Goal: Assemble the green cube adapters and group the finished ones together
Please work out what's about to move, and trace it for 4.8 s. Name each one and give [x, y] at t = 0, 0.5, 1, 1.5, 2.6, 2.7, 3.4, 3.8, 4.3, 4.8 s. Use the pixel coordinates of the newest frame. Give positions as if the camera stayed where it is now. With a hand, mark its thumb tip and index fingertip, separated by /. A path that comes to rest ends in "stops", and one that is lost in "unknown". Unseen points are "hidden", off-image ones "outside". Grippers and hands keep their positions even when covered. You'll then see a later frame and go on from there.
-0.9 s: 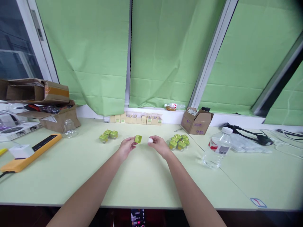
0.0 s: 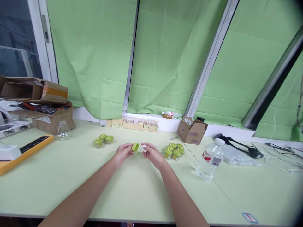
white adapter insert: [144, 148] [143, 148] [140, 149] [138, 148] [136, 147] stops
right hand: [144, 148]/[143, 145] [142, 146]/[142, 145] [139, 149]/[141, 146] [138, 149]/[140, 146] [136, 149]/[136, 146] [136, 149]/[136, 147] [135, 149]/[136, 146] [136, 148]/[138, 144] stops

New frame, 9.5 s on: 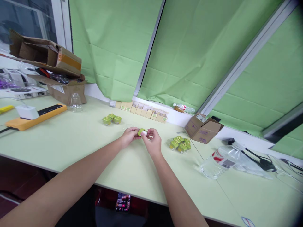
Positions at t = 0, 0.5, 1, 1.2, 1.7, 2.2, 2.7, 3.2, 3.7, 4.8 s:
green cube adapter shell: [141, 132] [141, 132] [140, 131] [141, 131] [142, 140] [148, 137] [148, 133] [143, 136] [142, 137] [144, 139]
clear plastic cover: hidden hidden hidden hidden hidden hidden [140, 135] [142, 140] [142, 141] [144, 144]
left hand: [142, 130]/[141, 132] [142, 132]/[143, 132] [142, 132]/[143, 131] [141, 131]/[143, 130] [145, 134]/[144, 135] [134, 125]/[135, 120] [140, 140]/[141, 130] [145, 146]/[145, 138] [145, 145]/[145, 138] [146, 141]/[146, 137]
right hand: [143, 134]/[147, 131] [143, 133]/[144, 130] [146, 131]/[144, 129] [147, 131]/[145, 130] [143, 134]/[143, 135] [149, 133]/[149, 135] [150, 130]/[150, 131] [146, 133]/[145, 134] [145, 134]/[144, 135] [146, 137]/[146, 138]

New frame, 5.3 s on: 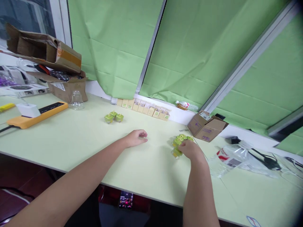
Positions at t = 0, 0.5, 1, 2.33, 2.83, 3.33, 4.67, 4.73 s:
green cube adapter shell: [177, 152] [181, 149] hidden [183, 148] stops
green cube adapter shell: [119, 117] [119, 117] [119, 117] [149, 140] [151, 139] hidden [151, 135] [151, 135]
clear plastic cover: hidden hidden hidden [148, 143] [150, 143] hidden [135, 128] [135, 128]
left hand: [148, 140]/[147, 137] [147, 140]/[147, 138] [133, 123]/[133, 117] [151, 145]/[153, 137] [152, 145]/[152, 140] [150, 147]/[151, 140] [146, 140]/[154, 133] [146, 139]/[154, 133]
right hand: [180, 149]/[180, 149] [185, 146]/[184, 146] [177, 135]/[177, 133] [153, 138]/[151, 137] unknown

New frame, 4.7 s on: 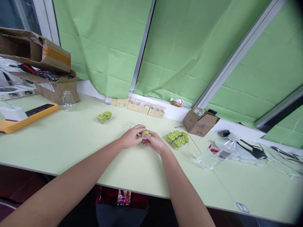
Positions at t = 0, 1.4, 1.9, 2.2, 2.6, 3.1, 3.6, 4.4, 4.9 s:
green cube adapter shell: [145, 133] [140, 130] [142, 133] [143, 133] [142, 133] [137, 128] [139, 129] [139, 131] [141, 131]
left hand: [141, 137]/[149, 131] [142, 136]/[142, 130] [143, 137]/[147, 130] [144, 138]/[147, 130] [142, 138]/[147, 130] [141, 133]/[140, 126] [140, 135]/[143, 127] [140, 135]/[144, 129] [140, 135]/[147, 130]
right hand: [142, 135]/[142, 134] [145, 137]/[144, 132] [143, 133]/[143, 133] [145, 134]/[144, 133] [146, 133]/[144, 134] [152, 127]/[151, 128] [152, 129]/[152, 128] [143, 132]/[141, 131] [144, 133]/[141, 133]

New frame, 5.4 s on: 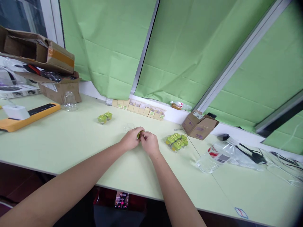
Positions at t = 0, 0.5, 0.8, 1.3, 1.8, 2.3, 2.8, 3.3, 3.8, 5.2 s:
green cube adapter shell: [139, 135] [142, 131] [142, 132] [143, 132] [144, 133] [144, 131] [140, 127] stops
white adapter insert: hidden hidden hidden hidden hidden hidden [146, 137] [145, 132] [145, 130] [142, 129]
left hand: [138, 138]/[145, 133] [142, 131]/[145, 128] [143, 131]/[143, 132] [140, 131]/[141, 132] [142, 130]/[141, 132] [143, 130]/[145, 130] [140, 125]/[140, 127] [139, 124]/[138, 126] [140, 125]/[141, 125] [140, 128]/[140, 127]
right hand: [143, 136]/[138, 137] [145, 132]/[142, 130] [144, 133]/[141, 131] [144, 130]/[143, 127] [143, 132]/[144, 130] [144, 130]/[146, 128] [145, 138]/[145, 133] [144, 133]/[147, 130] [144, 132]/[148, 130] [141, 133]/[143, 127]

